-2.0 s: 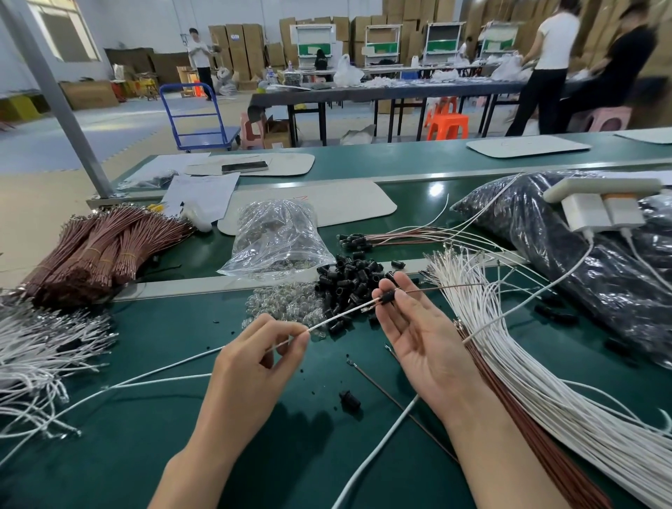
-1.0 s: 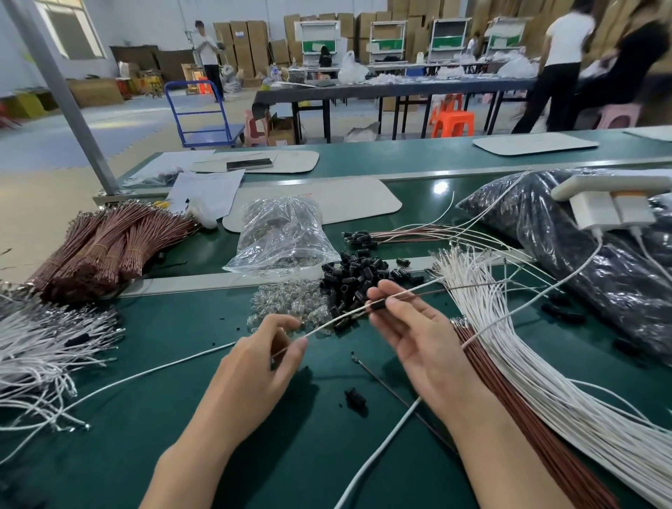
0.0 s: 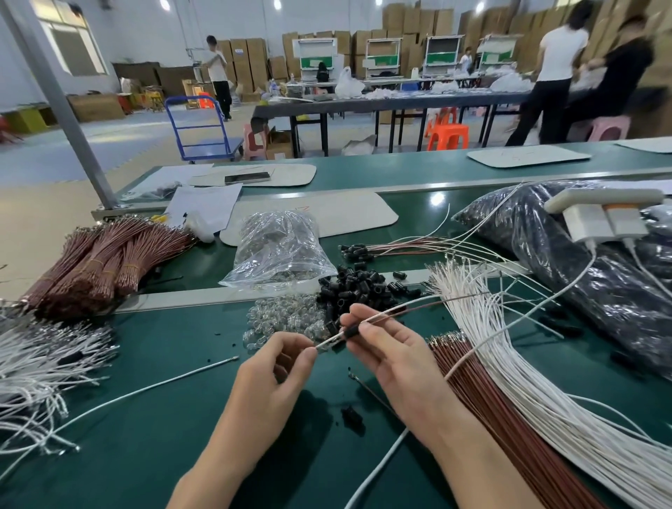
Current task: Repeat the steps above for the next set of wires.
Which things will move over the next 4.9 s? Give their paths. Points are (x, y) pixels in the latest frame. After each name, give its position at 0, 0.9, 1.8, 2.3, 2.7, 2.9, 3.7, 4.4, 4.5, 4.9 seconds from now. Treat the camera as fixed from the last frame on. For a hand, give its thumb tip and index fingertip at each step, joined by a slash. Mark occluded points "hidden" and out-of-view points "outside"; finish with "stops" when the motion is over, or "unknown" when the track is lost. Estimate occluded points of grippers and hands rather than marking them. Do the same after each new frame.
black plastic socket: (352, 331) (331, 342) (357, 334) (362, 331) (359, 331) (360, 332) (366, 335) (370, 333) (374, 331) (379, 328)
white wire: (410, 303) (433, 307) (437, 307) (444, 311) (443, 310) (442, 309) (443, 310) (435, 305) (435, 301) (449, 309)
brown wire: (410, 309) (397, 314) (401, 319) (403, 322) (404, 317) (405, 320) (413, 334) (410, 330) (415, 329) (416, 328)
left hand: (314, 354)/(315, 350) (315, 352)/(321, 355) (313, 346)/(326, 355) (306, 348)/(318, 353) (310, 352)/(320, 355) (312, 354)/(322, 357) (315, 354)/(322, 357) (312, 349)/(321, 351) (277, 338)/(285, 336) (252, 351)/(256, 343)
right hand: (359, 326)/(349, 309) (339, 336)/(325, 322) (328, 342)/(331, 326) (333, 338)/(336, 323) (332, 339)/(335, 321) (332, 340)/(336, 321) (322, 348)/(320, 352) (324, 346)/(318, 353) (326, 343)/(324, 350) (334, 333)/(327, 342)

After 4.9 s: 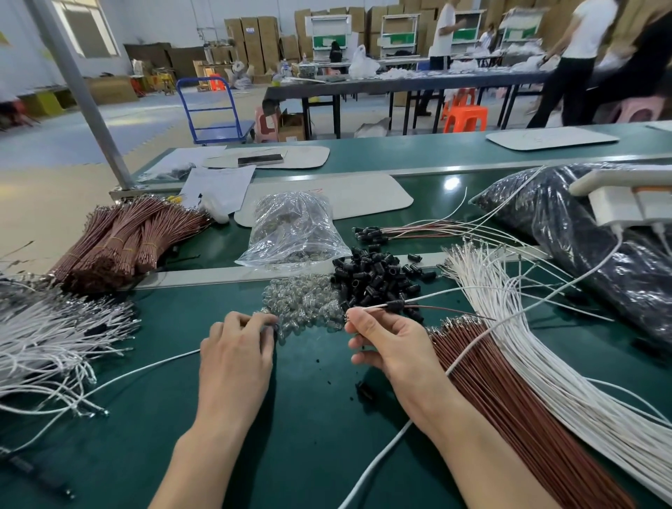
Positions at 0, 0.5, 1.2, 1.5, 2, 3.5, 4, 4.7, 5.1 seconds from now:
black plastic socket: (395, 306) (394, 306) (392, 306) (392, 306) (395, 309) (386, 312) (388, 313) (373, 303) (366, 305)
brown wire: (433, 307) (433, 307) (429, 307) (429, 307) (430, 312) (424, 313) (423, 313) (415, 302) (417, 302)
small clear plastic insert: (267, 318) (316, 317) (340, 319) (341, 320) (342, 322) (338, 326) (340, 328) (325, 318) (332, 319)
left hand: (267, 328)/(271, 320) (318, 324)/(320, 320) (332, 325)/(337, 324) (334, 327)/(337, 325) (330, 328)/(337, 324) (341, 337)/(339, 327) (343, 341)/(338, 329) (328, 328)/(323, 324) (332, 330)/(329, 325)
right hand: (349, 310)/(342, 319) (351, 309)/(342, 317) (351, 310)/(339, 318) (350, 310)/(339, 319) (353, 312)/(338, 319) (343, 315)/(334, 324) (344, 317)/(336, 326) (384, 290)/(361, 292) (373, 294)/(363, 310)

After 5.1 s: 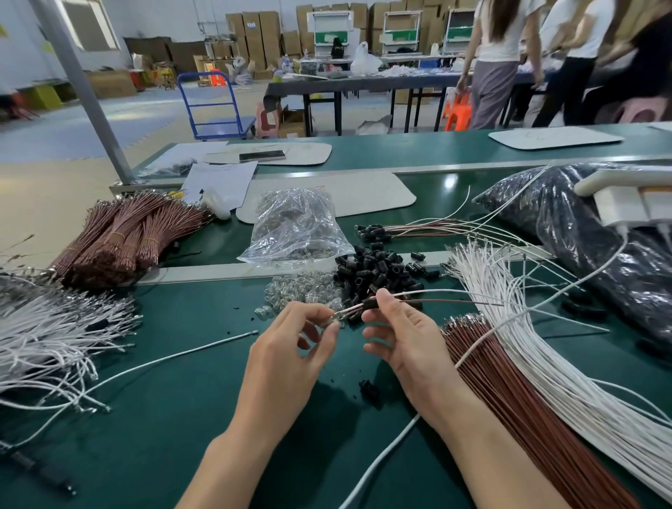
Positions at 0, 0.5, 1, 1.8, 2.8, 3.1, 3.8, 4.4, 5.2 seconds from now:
black plastic socket: (371, 303) (355, 315) (351, 320) (347, 316) (315, 322) (312, 325) (310, 323) (309, 325) (321, 319)
white wire: (462, 293) (466, 294) (465, 293) (469, 299) (453, 319) (454, 319) (456, 318) (462, 325) (465, 322)
brown wire: (422, 300) (424, 307) (423, 305) (424, 309) (406, 316) stops
left hand: (337, 328)/(333, 323) (341, 332)/(337, 325) (343, 334)/(340, 328) (341, 327)/(339, 317) (329, 313)/(310, 342) (325, 317)/(305, 354) (323, 313)/(307, 349) (315, 308)/(306, 349) (303, 314)/(303, 342)
right hand: (377, 292)/(367, 308) (363, 298)/(354, 317) (357, 303)/(346, 316) (366, 300)/(348, 309) (347, 314)/(339, 309) (345, 316)/(339, 318) (348, 312)/(339, 317) (340, 322)/(334, 325) (343, 319)/(335, 322)

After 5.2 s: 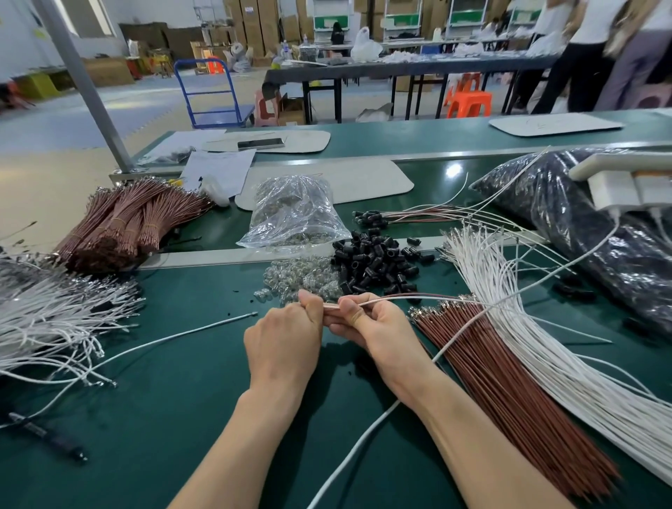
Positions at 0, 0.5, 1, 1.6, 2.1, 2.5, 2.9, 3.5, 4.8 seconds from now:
black plastic socket: (318, 299) (326, 295) (313, 301) (309, 305) (280, 260) (257, 224) (359, 180) (379, 209) hidden
white wire: (457, 301) (452, 305) (450, 308) (450, 306) (338, 271) (414, 194) (450, 157) (461, 201) hidden
brown wire: (399, 295) (401, 297) (394, 299) (394, 296) (263, 247) (342, 199) (425, 165) (440, 207) hidden
left hand: (300, 295)/(301, 323) (314, 282)/(326, 296) (331, 292)/(309, 320) (324, 287)/(335, 310) (186, 279)/(197, 297) (254, 227)/(260, 220) (361, 184)/(365, 180) (376, 207)/(374, 196) (344, 324)/(348, 326)
right hand: (339, 299)/(331, 302) (348, 284)/(325, 288) (342, 288)/(321, 296) (340, 288)/(316, 297) (383, 270)/(370, 264) (481, 194)/(461, 187) (512, 133)/(499, 140) (502, 159)/(491, 150) (430, 283)/(420, 261)

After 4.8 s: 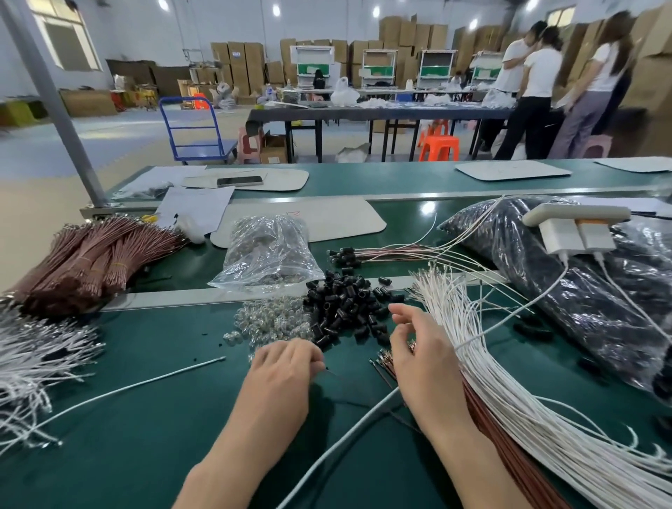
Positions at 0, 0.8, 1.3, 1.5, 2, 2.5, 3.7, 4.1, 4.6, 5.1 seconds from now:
black plastic socket: hidden (376, 316) (409, 295) (411, 296) (403, 296) (392, 298) (322, 339) (374, 312) (499, 305) (497, 302)
brown wire: (378, 409) (285, 315) (329, 332) (330, 332) (327, 335) (330, 320) (370, 304) (428, 292) (559, 313) (563, 315)
left hand: (314, 369)/(318, 371) (264, 333)/(273, 340) (299, 352)/(302, 352) (299, 353)/(301, 352) (300, 352)/(302, 351) (292, 345)/(294, 349) (307, 355)/(309, 351) (308, 351)/(312, 345) (431, 288)/(421, 310) (432, 286)/(427, 301)
right hand: (397, 326)/(387, 305) (378, 318)/(374, 302) (410, 297)/(403, 284) (414, 297)/(407, 284) (405, 299)/(405, 284) (395, 302)/(392, 286) (326, 339)/(318, 323) (379, 307)/(370, 293) (515, 295)/(514, 286) (508, 296)/(506, 286)

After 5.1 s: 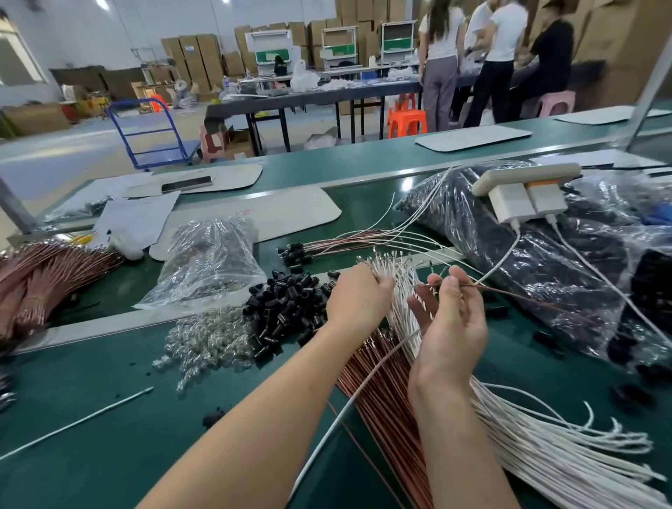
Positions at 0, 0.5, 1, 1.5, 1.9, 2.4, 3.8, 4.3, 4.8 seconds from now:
black plastic socket: (441, 288) (437, 289) (314, 314) (279, 353) (279, 349) (294, 327) (340, 304) (332, 303) (317, 312)
brown wire: (509, 293) (502, 293) (371, 293) (331, 315) (327, 317) (342, 303) (393, 303) (392, 301) (377, 301)
white wire: (412, 341) (396, 319) (277, 286) (239, 369) (239, 357) (233, 359) (192, 354) stops
left hand: (380, 275)/(375, 293) (371, 236)/(371, 234) (121, 280)/(126, 280) (123, 379)/(101, 388) (210, 374)/(195, 333) (226, 366)/(236, 362) (182, 364)/(193, 360) (185, 366)/(198, 359) (189, 365)/(200, 361)
right hand: (451, 279)/(449, 268) (442, 277)/(438, 266) (317, 311)/(306, 294) (279, 350)/(267, 337) (279, 346)/(270, 331) (298, 331)/(286, 310) (342, 312)/(342, 282) (335, 311)/(337, 278) (320, 320)/(320, 287)

